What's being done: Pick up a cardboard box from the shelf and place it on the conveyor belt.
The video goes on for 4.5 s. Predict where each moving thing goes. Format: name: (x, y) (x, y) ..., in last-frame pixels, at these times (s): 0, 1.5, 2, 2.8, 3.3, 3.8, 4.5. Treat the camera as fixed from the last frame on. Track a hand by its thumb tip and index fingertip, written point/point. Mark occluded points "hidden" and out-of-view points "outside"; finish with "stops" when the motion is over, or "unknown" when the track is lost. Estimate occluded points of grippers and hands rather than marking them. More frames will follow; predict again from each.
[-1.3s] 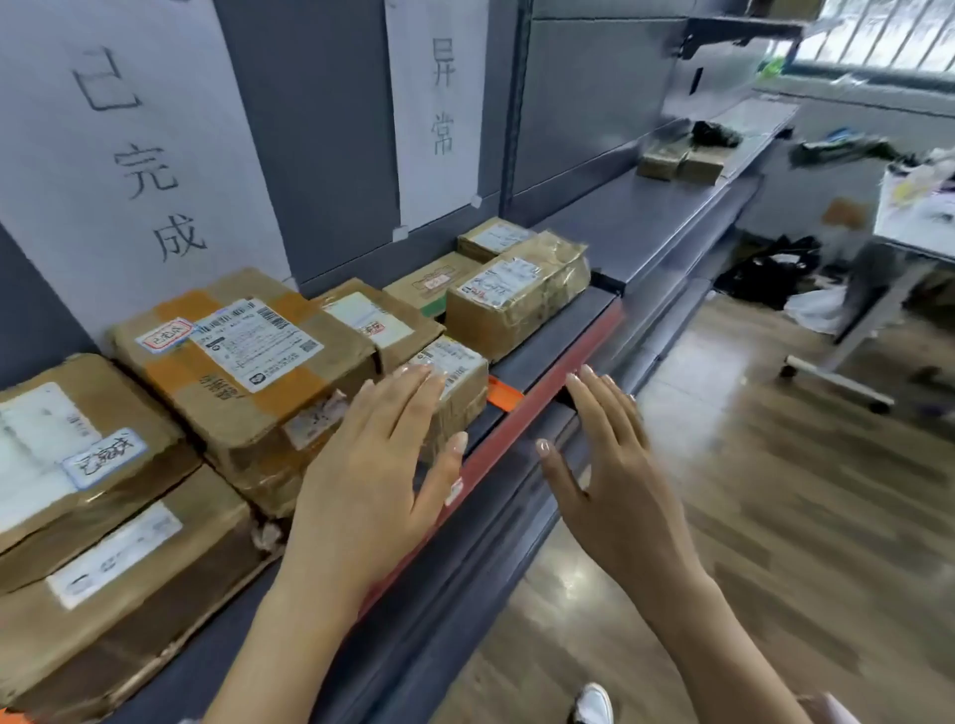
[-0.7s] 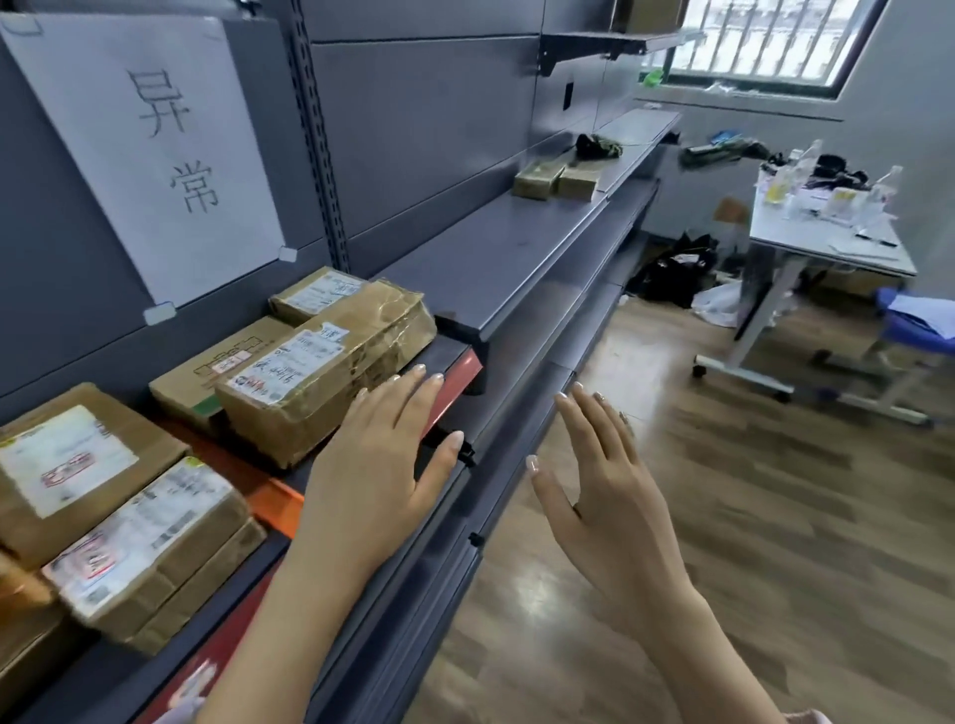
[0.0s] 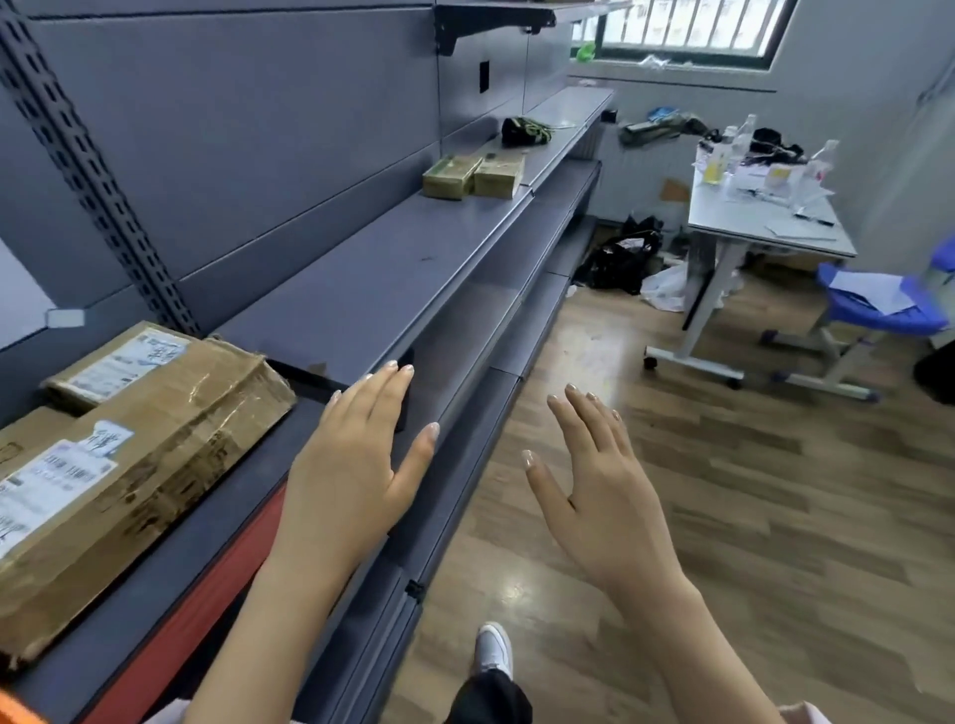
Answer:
small cardboard box with green stripe: (500, 175) (500, 175) (500, 175) (500, 175) (500, 175) (501, 174) (504, 141)
left hand: (430, 424)/(407, 371) (604, 166)/(576, 151) (578, 157)/(551, 145) (522, 149)/(493, 149) (514, 164)/(491, 165) (514, 168)/(497, 171) (526, 138)/(503, 138)
right hand: (529, 450)/(551, 396) (635, 180)/(628, 172) (604, 159)/(596, 148) (539, 144)/(529, 133) (525, 153)/(513, 145) (520, 159)/(508, 157) (525, 131)/(517, 124)

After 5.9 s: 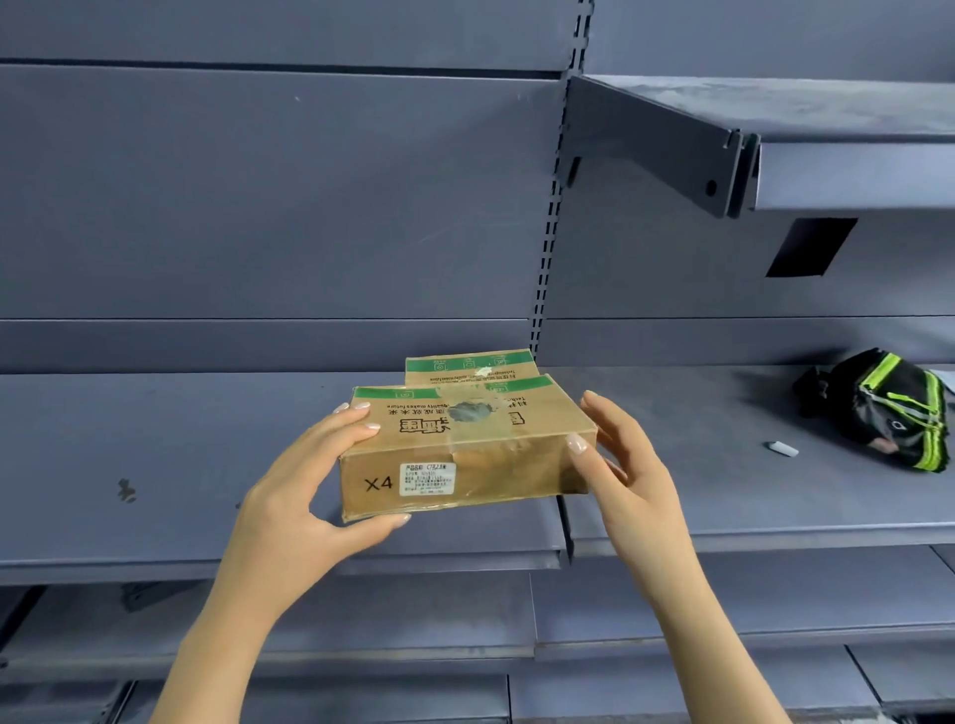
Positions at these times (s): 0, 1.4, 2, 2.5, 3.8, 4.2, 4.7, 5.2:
small cardboard box with green stripe: (467, 445) (483, 445) (478, 436) (472, 411) (523, 438) (509, 427) (493, 443) (501, 469)
left hand: (409, 528)/(379, 425) (399, 481)/(371, 411) (417, 443)/(376, 405) (475, 452)/(384, 417) (470, 502)/(423, 440) (507, 510)/(425, 470) (446, 505)/(387, 432) (421, 478)/(386, 415)
right hand: (570, 438)/(583, 393) (577, 449)/(577, 400) (559, 475)/(583, 413) (536, 473)/(578, 430) (577, 442)/(575, 408) (568, 448)/(578, 412) (629, 435)/(648, 386) (603, 456)/(599, 409)

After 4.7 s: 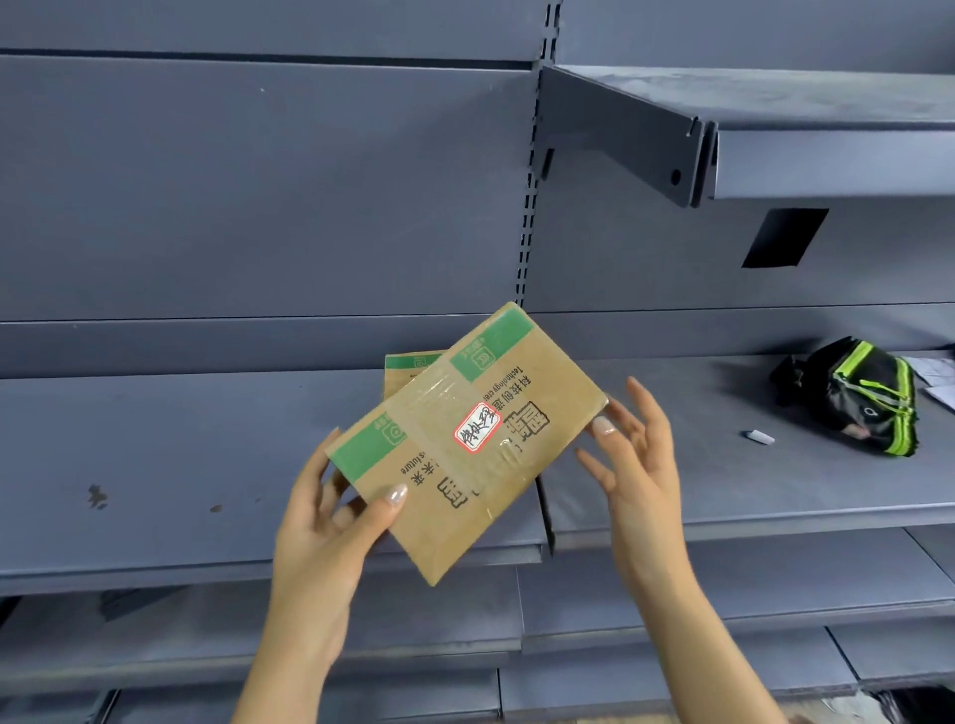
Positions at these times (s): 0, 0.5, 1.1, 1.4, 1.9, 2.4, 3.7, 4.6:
small cardboard box with green stripe: (469, 439) (477, 463) (508, 400) (534, 378) (494, 452) (274, 528) outside outside
left hand: (416, 502)/(360, 430) (391, 476)/(358, 413) (425, 447)/(376, 398) (419, 474)/(363, 384) (424, 520)/(343, 475) (174, 666)/(94, 615) outside unknown
right hand: (601, 427)/(621, 378) (577, 449)/(573, 402) (632, 421)/(626, 378) (689, 408)/(686, 347) (627, 447)/(596, 394) (398, 471)/(380, 427) outside outside

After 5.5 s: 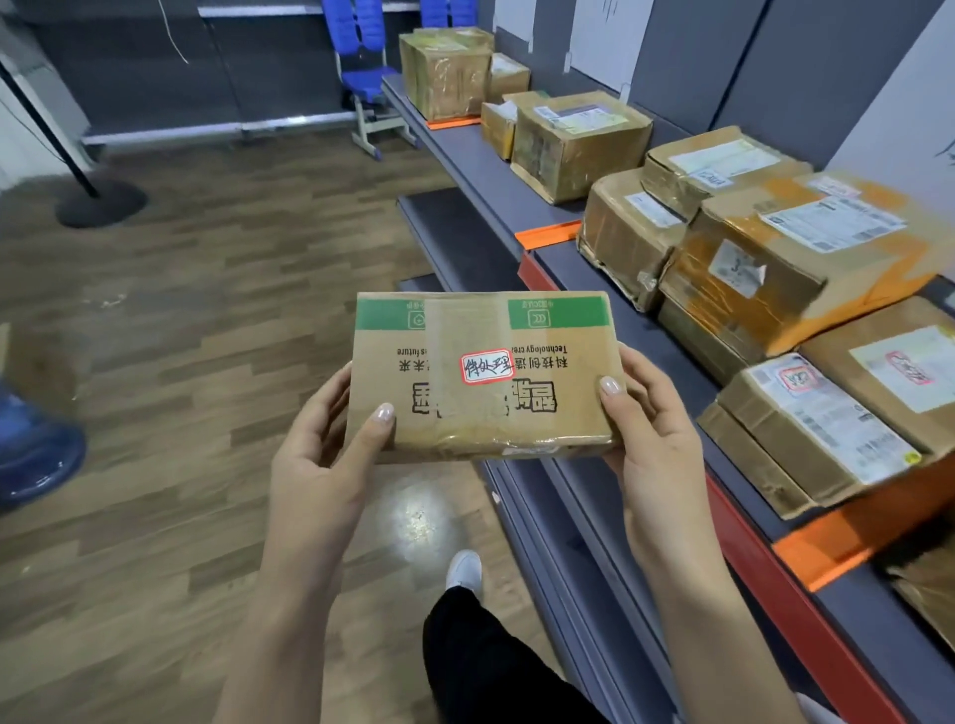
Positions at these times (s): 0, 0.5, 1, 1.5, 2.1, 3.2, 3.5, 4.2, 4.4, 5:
small cardboard box with green stripe: (485, 375) (458, 142) (424, 96) (352, 23) outside outside outside outside outside outside
left hand: (387, 415)/(362, 361) (400, 205)/(388, 179) (382, 159)/(373, 144) (334, 93)/(331, 74) (312, 47)/(312, 33) outside outside outside outside (473, 5)/outside
right hand: (606, 384)/(608, 341) (545, 208)/(549, 182) (504, 160)/(508, 136) (422, 77)/(435, 67) (395, 48)/(398, 28) outside outside outside outside (493, 16)/(513, 4)

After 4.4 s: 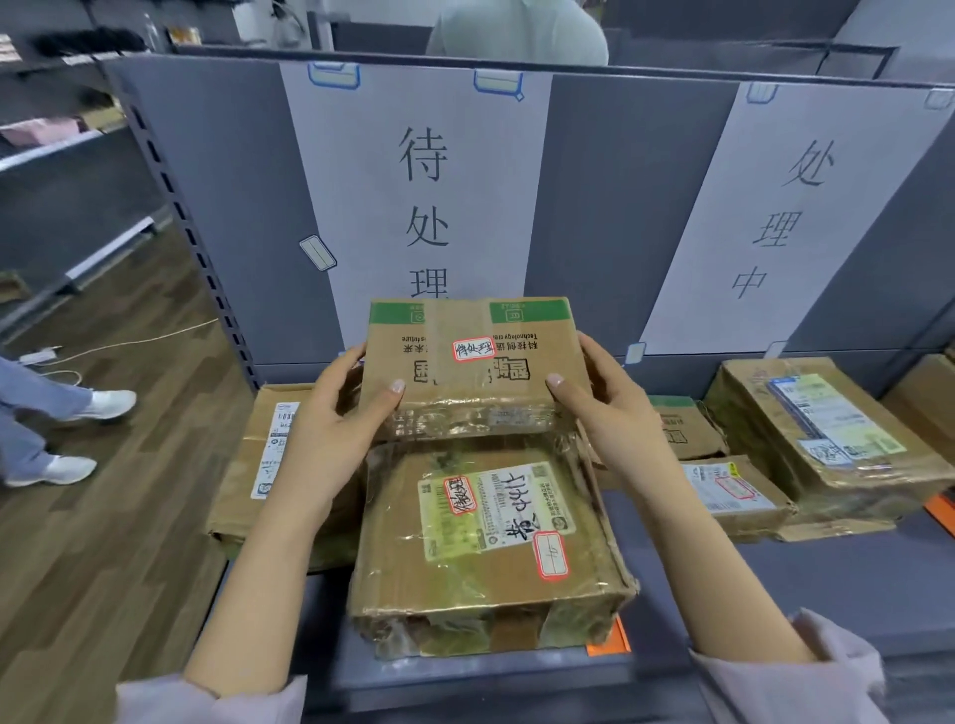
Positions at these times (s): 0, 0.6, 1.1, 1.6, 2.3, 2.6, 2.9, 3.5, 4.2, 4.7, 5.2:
small cardboard box with green stripe: (473, 367) (473, 365) (466, 377) (464, 384) (460, 388) (460, 388) (460, 388) (460, 388) hidden hidden hidden
left hand: (396, 382)/(377, 338) (406, 383)/(381, 341) (407, 400)/(390, 360) (413, 413)/(389, 370) (421, 408)/(398, 368) (428, 428)/(401, 381) (432, 410)/(398, 351) (581, 422)/(561, 338) outside outside outside
right hand: (551, 380)/(558, 334) (532, 382)/(540, 341) (524, 395)/(534, 359) (525, 409)/(525, 380) (508, 427)/(517, 378) (497, 435)/(514, 383) (510, 434)/(529, 369) (689, 467)/(730, 426) outside unknown

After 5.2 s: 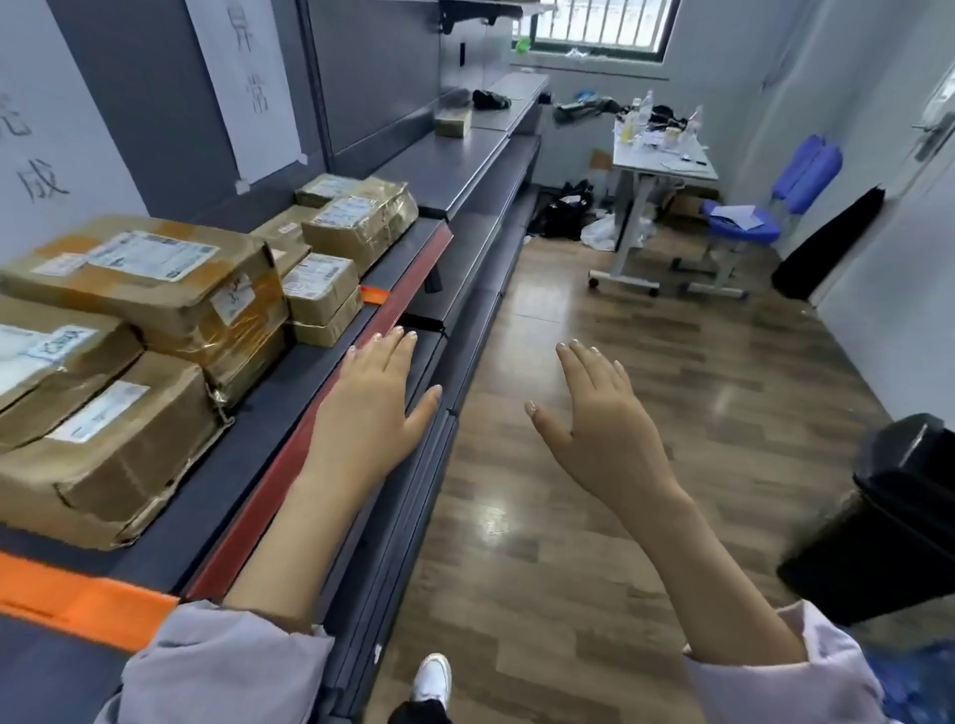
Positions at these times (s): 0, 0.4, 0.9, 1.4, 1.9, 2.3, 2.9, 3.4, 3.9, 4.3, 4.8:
left hand: (433, 381)/(407, 324) (430, 254)/(412, 210) (482, 216)/(470, 186) (528, 146)/(511, 137) (515, 131)/(504, 115) (500, 103)/(490, 89) (483, 107)/(469, 98) (480, 100)/(463, 94) (468, 107)/(451, 104) (458, 113)/(445, 113) (452, 120)/(445, 123)
right hand: (533, 401)/(566, 340) (506, 284)/(536, 246) (541, 231)/(563, 205) (576, 163)/(588, 139) (557, 139)/(564, 122) (536, 108)/(542, 93) (511, 106)/(509, 93) (499, 96)/(493, 87) (485, 99)/(478, 94) (471, 109)/(467, 109) (463, 113)/(461, 120)

